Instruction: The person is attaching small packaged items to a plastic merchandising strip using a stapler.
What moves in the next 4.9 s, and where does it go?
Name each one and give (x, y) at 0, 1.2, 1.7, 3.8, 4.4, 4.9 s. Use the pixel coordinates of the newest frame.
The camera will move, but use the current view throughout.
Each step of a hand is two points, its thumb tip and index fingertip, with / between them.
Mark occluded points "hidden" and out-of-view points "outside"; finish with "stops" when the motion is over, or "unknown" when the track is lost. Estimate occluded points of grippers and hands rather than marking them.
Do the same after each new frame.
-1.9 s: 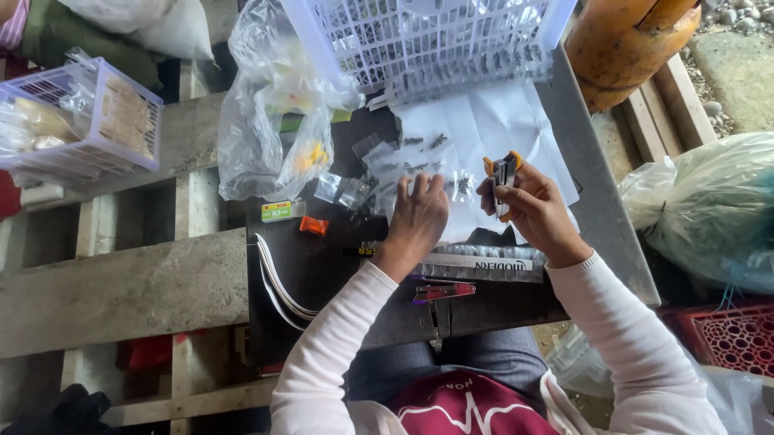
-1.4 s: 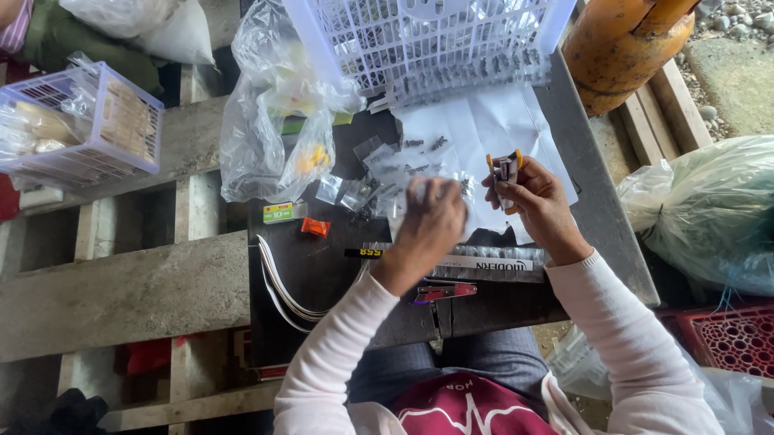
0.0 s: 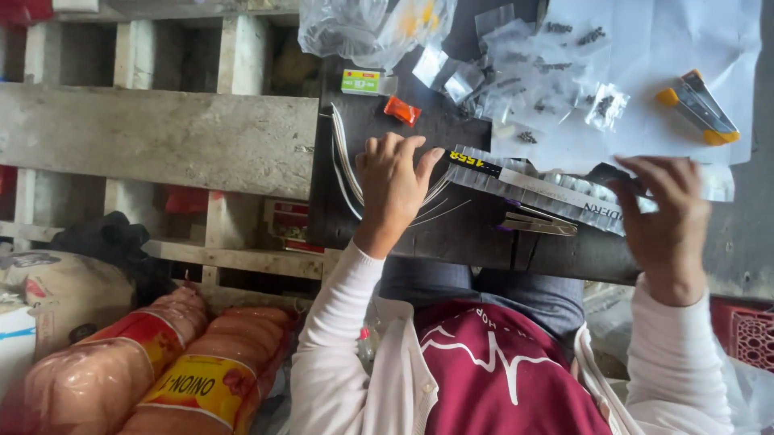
strip with stapled packets: (538, 190) (665, 245) (609, 249) (584, 242) (586, 241) (572, 241)
left hand: (439, 152)/(422, 144) (601, 241)/(604, 231) (496, 255)/(497, 251) (548, 269)/(561, 227) (584, 277)/(596, 232) (614, 288)/(641, 238)
right hand: (610, 178)/(623, 156) outside/(772, 226) (561, 233)/(572, 198) (765, 222)/(771, 209) outside outside

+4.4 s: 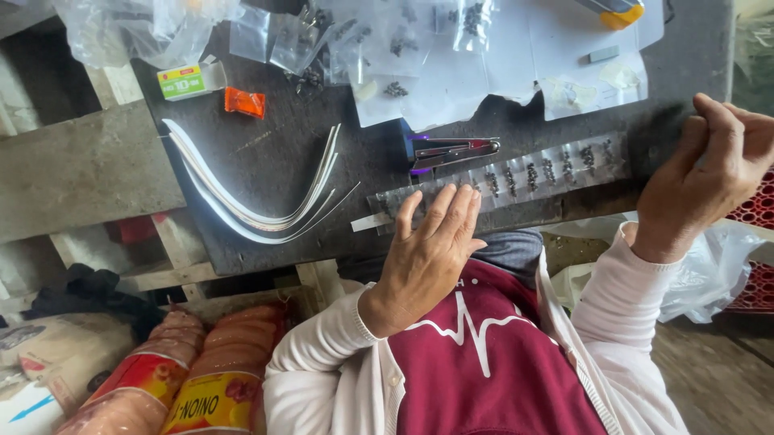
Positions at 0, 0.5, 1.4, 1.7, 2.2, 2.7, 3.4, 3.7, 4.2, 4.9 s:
strip with stapled packets: (498, 182) (493, 182) (509, 184) (502, 188) (479, 261) outside outside outside outside outside
left hand: (487, 241)/(481, 193) (526, 238)/(535, 182) (528, 232)/(542, 189) (512, 252)/(532, 213) (406, 270)/(430, 259) outside outside outside (82, 77)/(61, 35) outside
right hand: (706, 113)/(699, 99) (766, 145)/(764, 125) (565, 218)/(579, 180) (562, 225)/(607, 150) (580, 254)/(551, 226) outside outside outside outside outside

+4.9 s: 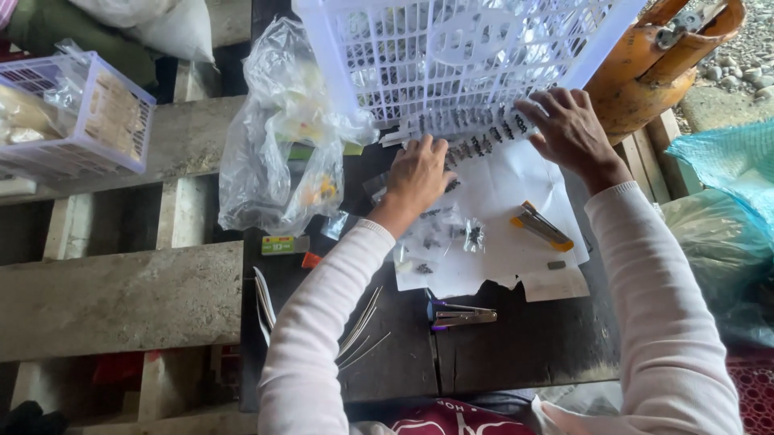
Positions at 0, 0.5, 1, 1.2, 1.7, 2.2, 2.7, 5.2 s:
strip with stapled packets: (474, 143) (489, 115) (491, 116) (486, 115) (486, 114) (491, 115) (486, 115) (476, 118)
left hand: (451, 177)/(440, 153) (456, 116)/(452, 119) (450, 116)/(446, 118) (447, 130)/(443, 113) (443, 135)/(447, 108) (444, 135)/(450, 109) (442, 136)/(449, 107) (231, 357)/(220, 349)
right hand: (533, 136)/(517, 103) (551, 93)/(542, 83) (565, 104)/(562, 110) (558, 118)/(554, 108) (562, 125)/(574, 102) (560, 117)/(569, 94) (568, 101)/(567, 94) unknown

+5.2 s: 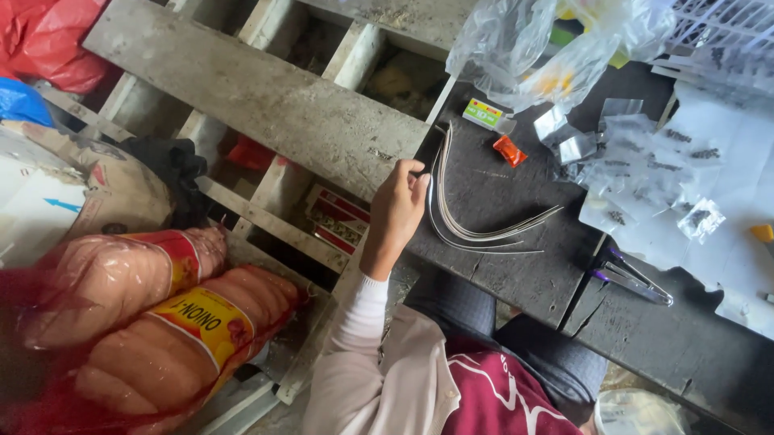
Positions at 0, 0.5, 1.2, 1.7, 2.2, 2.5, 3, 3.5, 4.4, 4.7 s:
single blank white strip: (435, 227) (439, 232) (547, 364) (688, 355) (760, 338) outside outside (770, 305) outside (773, 379)
left hand: (427, 178)/(420, 167) (429, 177)/(429, 160) (645, 356)/(675, 315) (605, 376)/(631, 360) (619, 348)/(624, 343) (684, 393)/(674, 397) (639, 393)/(618, 387) (660, 373)/(652, 367) (632, 383)/(606, 380) (624, 374)/(607, 371)

